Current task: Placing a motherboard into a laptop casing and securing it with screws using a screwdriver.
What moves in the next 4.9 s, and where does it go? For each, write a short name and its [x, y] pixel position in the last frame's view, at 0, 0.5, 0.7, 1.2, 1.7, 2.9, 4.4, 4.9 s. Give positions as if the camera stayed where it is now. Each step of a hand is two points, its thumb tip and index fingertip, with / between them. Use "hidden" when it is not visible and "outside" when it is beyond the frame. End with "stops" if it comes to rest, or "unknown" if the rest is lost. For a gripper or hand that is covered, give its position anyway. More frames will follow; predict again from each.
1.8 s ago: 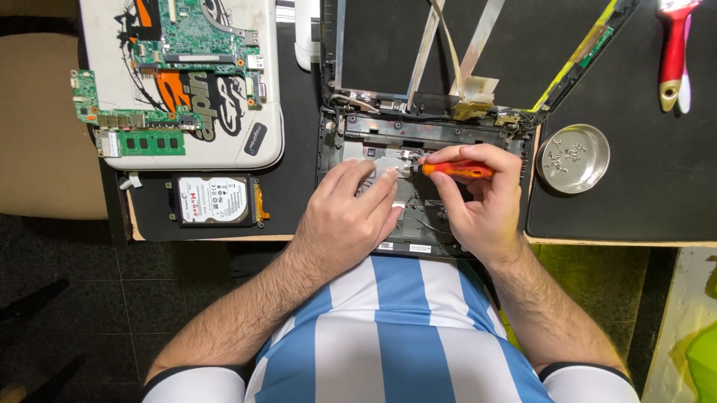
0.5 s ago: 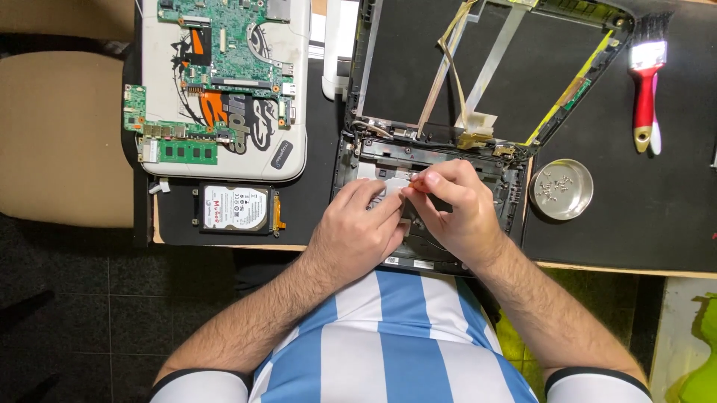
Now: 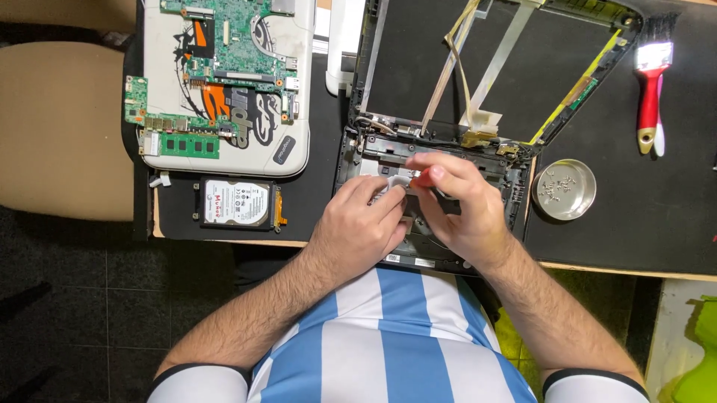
red and orange screwdriver: [423, 179] [427, 179] [424, 180] [429, 183] [425, 183] [428, 189] [630, 220] [605, 197]
left hand: [407, 214]/[397, 206] [406, 214]/[398, 206] [405, 215]/[397, 206] [407, 214]/[397, 206] [405, 214]/[398, 206] [405, 213]/[396, 208] [394, 213]/[387, 211] [353, 221]/[335, 232]
right hand: [410, 182]/[422, 166] [420, 181]/[437, 173] [413, 184]/[427, 172] [421, 182]/[442, 176] [412, 185]/[427, 176] [415, 189]/[433, 181] [612, 218]/[683, 225] [587, 198]/[645, 204]

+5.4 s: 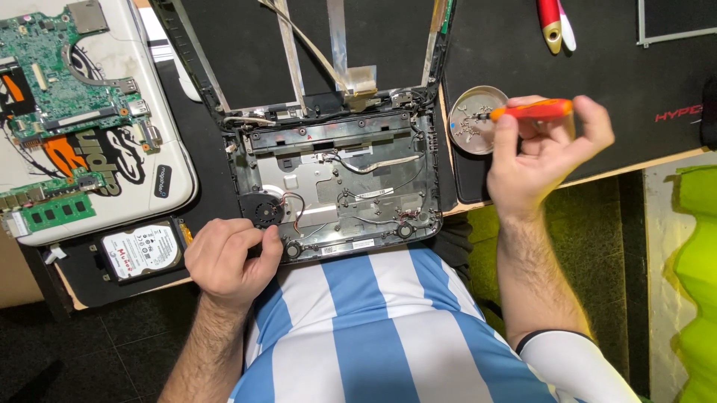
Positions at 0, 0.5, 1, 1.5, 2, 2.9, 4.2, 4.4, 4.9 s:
red and orange screwdriver: [527, 111] [538, 101] [541, 103] [419, 135] [337, 156] [258, 144] stops
left hand: [271, 223]/[260, 241] [273, 220]/[261, 241] [274, 220]/[262, 240] [268, 213]/[259, 228] [265, 216]/[256, 230] [243, 233]/[247, 238] [271, 222]/[252, 219] [271, 222]/[252, 218] [299, 229]/[258, 204]
right hand: [511, 114]/[574, 104] [522, 103]/[583, 90] [528, 105]/[588, 92] [402, 139]/[455, 113] [333, 166]/[357, 135] [263, 154]/[252, 112] stops

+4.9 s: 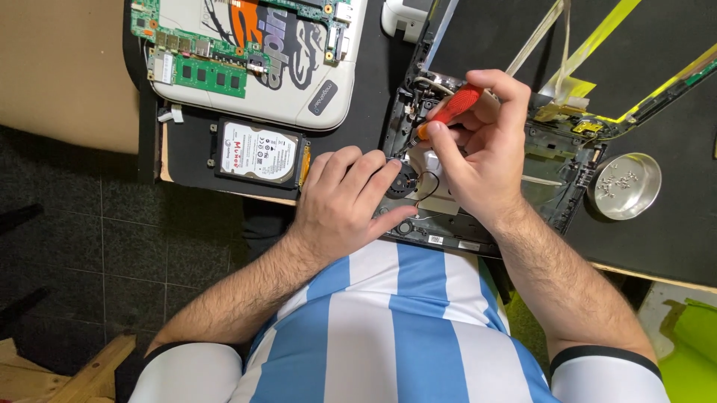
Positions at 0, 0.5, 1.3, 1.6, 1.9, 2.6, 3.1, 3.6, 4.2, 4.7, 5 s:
red and orange screwdriver: [446, 113] [445, 115] [549, 137] [551, 177] [529, 173] [461, 168] [428, 161] stops
left hand: [418, 206]/[394, 165] [426, 207]/[397, 160] [428, 206]/[396, 161] [419, 198]/[395, 166] [400, 215]/[378, 214] [397, 222]/[366, 211] [392, 221]/[375, 200] [391, 221]/[375, 202] [396, 232]/[377, 202] stops
right hand: [435, 121]/[471, 82] [432, 124]/[468, 84] [526, 140]/[607, 120] [531, 178]/[599, 169] [510, 178]/[570, 167] [447, 175]/[499, 139] [418, 168]/[458, 135] stops

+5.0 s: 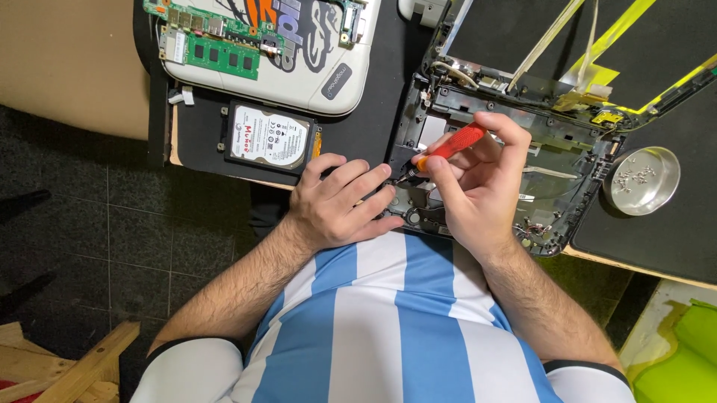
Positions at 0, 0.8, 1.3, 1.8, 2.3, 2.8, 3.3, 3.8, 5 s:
red and orange screwdriver: [446, 149] [448, 150] [448, 151] [445, 152] [458, 154] [461, 158] [444, 166] [417, 189] [409, 186]
right hand: [434, 158]/[476, 123] [435, 157]/[478, 125] [435, 157]/[477, 125] [435, 159]/[475, 127] [446, 159]/[495, 130] [445, 164]/[496, 136] [428, 173]/[483, 141] [393, 192]/[420, 183] [399, 183]/[405, 187]

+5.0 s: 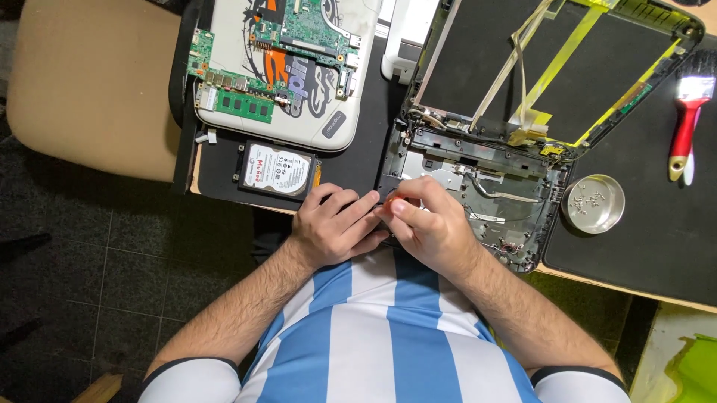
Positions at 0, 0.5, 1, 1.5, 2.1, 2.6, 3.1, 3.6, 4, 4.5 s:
right hand: [386, 204]/[391, 202] [387, 205]/[392, 190] [387, 207]/[395, 188] [387, 210]/[392, 196] [381, 210]/[383, 198] [392, 209]/[399, 201] [381, 209]/[393, 200] [384, 214]/[386, 214] [385, 210]/[397, 211] [388, 211]/[386, 208]

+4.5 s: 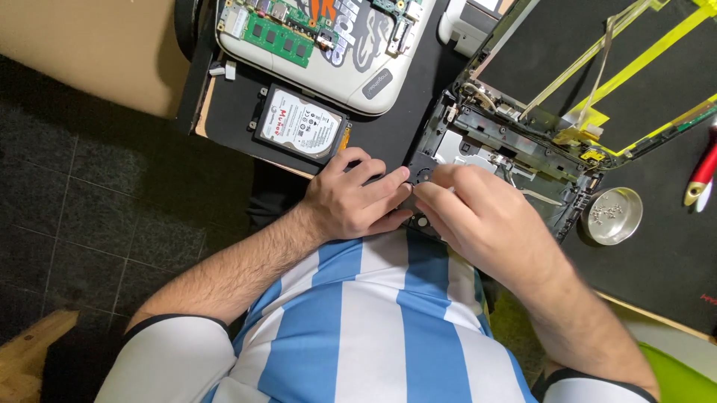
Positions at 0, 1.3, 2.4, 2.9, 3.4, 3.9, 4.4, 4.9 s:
red and orange screwdriver: [420, 190] [421, 189] [422, 189] [420, 192] [418, 188] [419, 188] [435, 191] [504, 202]
left hand: [415, 210]/[408, 189] [411, 207]/[394, 189] [411, 203]/[398, 183] [411, 204]/[396, 189] [410, 204]/[401, 180] [409, 201]/[400, 183] [414, 205]/[409, 184] [436, 204]/[426, 160]
right hand: [427, 192]/[427, 188] [433, 205]/[450, 197] [452, 215]/[435, 187] [417, 203]/[449, 206] [450, 206]/[431, 184] [449, 200]/[439, 196] [435, 202]/[451, 195] [487, 191]/[496, 193]

